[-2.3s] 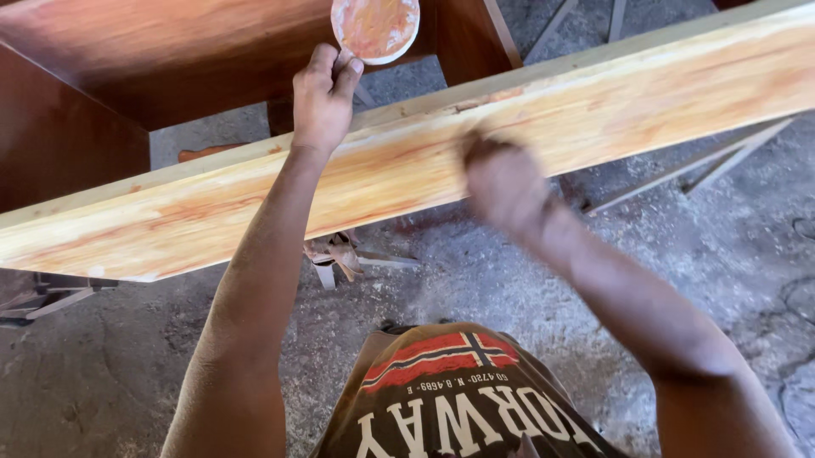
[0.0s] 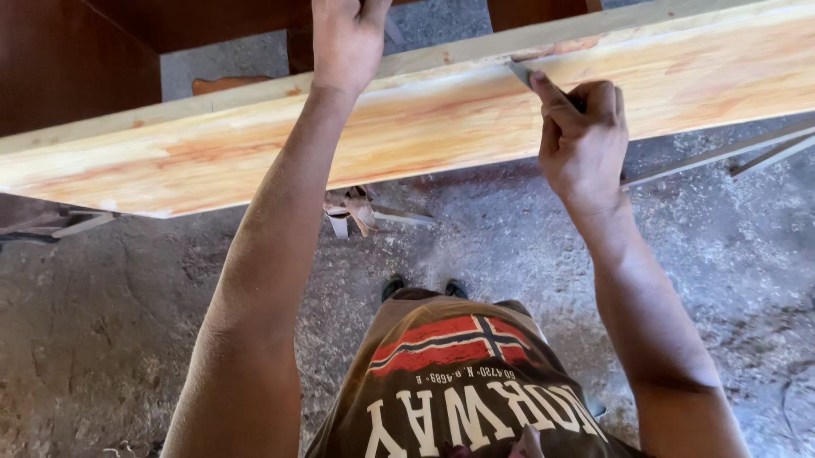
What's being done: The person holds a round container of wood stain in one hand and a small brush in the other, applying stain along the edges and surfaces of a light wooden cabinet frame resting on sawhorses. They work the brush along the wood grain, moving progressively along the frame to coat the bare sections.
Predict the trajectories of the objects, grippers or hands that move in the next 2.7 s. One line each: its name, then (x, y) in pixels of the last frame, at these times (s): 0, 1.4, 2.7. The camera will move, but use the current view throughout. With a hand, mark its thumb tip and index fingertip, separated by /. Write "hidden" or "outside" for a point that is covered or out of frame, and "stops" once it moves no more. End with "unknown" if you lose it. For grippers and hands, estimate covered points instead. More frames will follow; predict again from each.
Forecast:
dark flat knife with pointed blade: (567, 98) (486, 128) (629, 58)
right hand: (552, 110)/(538, 81) (497, 124)/(490, 102) (568, 82)/(566, 79)

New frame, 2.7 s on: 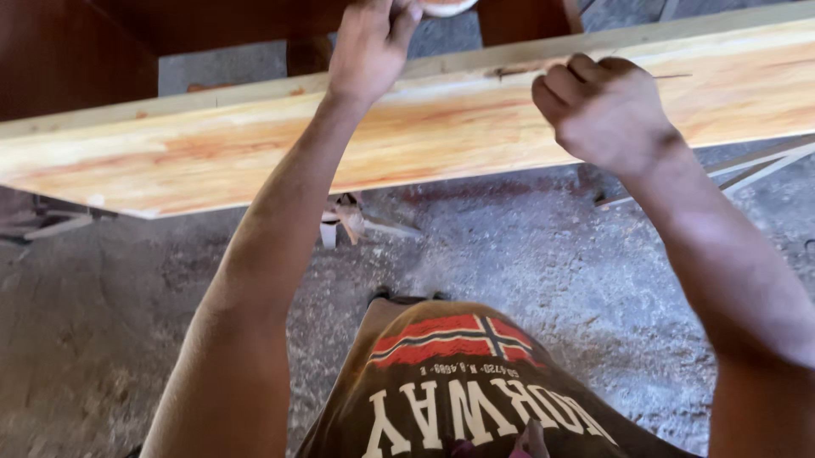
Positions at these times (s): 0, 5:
dark flat knife with pointed blade: (624, 75) (581, 131)

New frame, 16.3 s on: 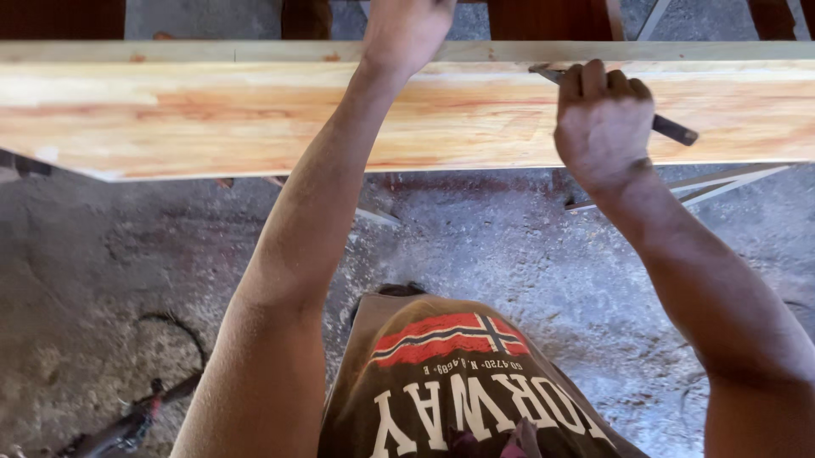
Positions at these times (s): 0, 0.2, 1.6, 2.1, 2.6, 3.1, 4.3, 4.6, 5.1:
dark flat knife with pointed blade: (616, 106) (676, 132) (565, 158) (577, 162) (539, 136) (541, 113) (604, 113) (621, 126) (622, 94)
right hand: (584, 82)/(591, 91) (653, 108)/(649, 114) (566, 115)/(570, 107) (556, 102)/(551, 99) (550, 92)/(555, 89) (550, 79)/(549, 80) (573, 87)/(573, 89) (565, 96)/(579, 95) (565, 82)/(570, 85)

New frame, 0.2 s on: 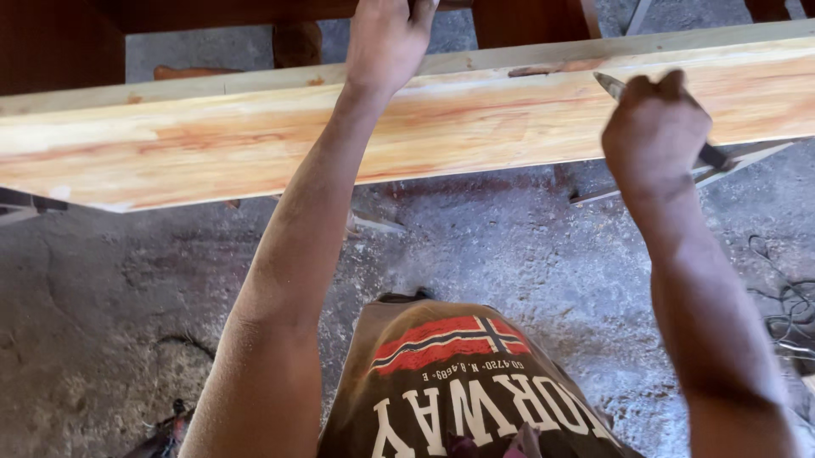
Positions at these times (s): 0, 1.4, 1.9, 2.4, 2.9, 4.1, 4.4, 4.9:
round white container of orange paste: hidden outside outside outside outside outside (486, 1) outside
dark flat knife with pointed blade: (662, 121) (554, 156) (565, 159) (525, 137) (525, 114) (587, 108) (604, 120) (601, 90)
left hand: outside (449, 15)/(429, 16) (453, 11)/(434, 15) (453, 10)/(436, 14) (457, 12)/(442, 14) (464, 12)/(449, 11) stops
right hand: (637, 99)/(634, 105) (549, 113)/(553, 105) (539, 102)/(534, 99) (531, 93)/(536, 90) (530, 80)/(530, 81) (554, 86)/(554, 88) (547, 95)/(560, 93) (545, 82)/(550, 85)

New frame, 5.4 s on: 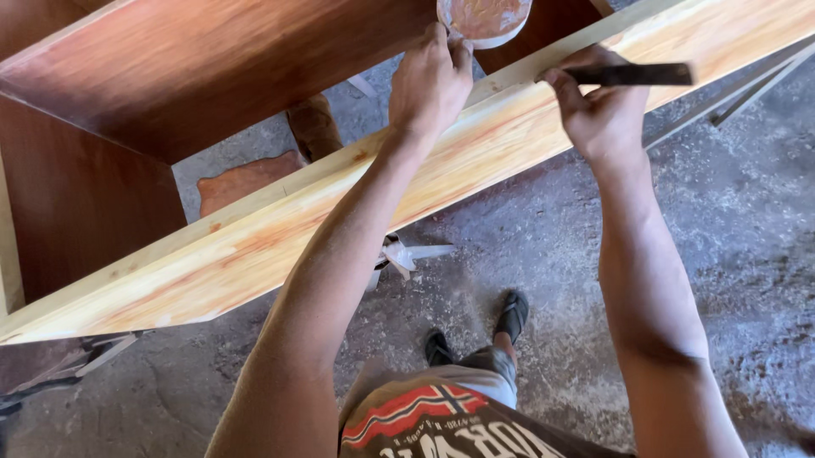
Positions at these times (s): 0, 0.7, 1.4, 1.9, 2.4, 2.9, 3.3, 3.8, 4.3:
round white container of orange paste: (484, 15) (485, 28) (486, 26) (486, 20) (492, 34) (490, 20) (483, 20) (478, 20) (476, 15)
dark flat knife with pointed blade: (616, 75) (621, 58) (635, 76) (657, 58) (638, 77) (624, 86) (638, 103) (563, 137) (548, 119)
right hand: (565, 70)/(570, 71) (564, 71)/(564, 76) (579, 73)/(577, 77) (587, 65)/(589, 64) (565, 87)/(576, 85) (588, 64)/(592, 60) (582, 78)/(585, 81) (543, 95)/(548, 89) (544, 105)/(549, 102)

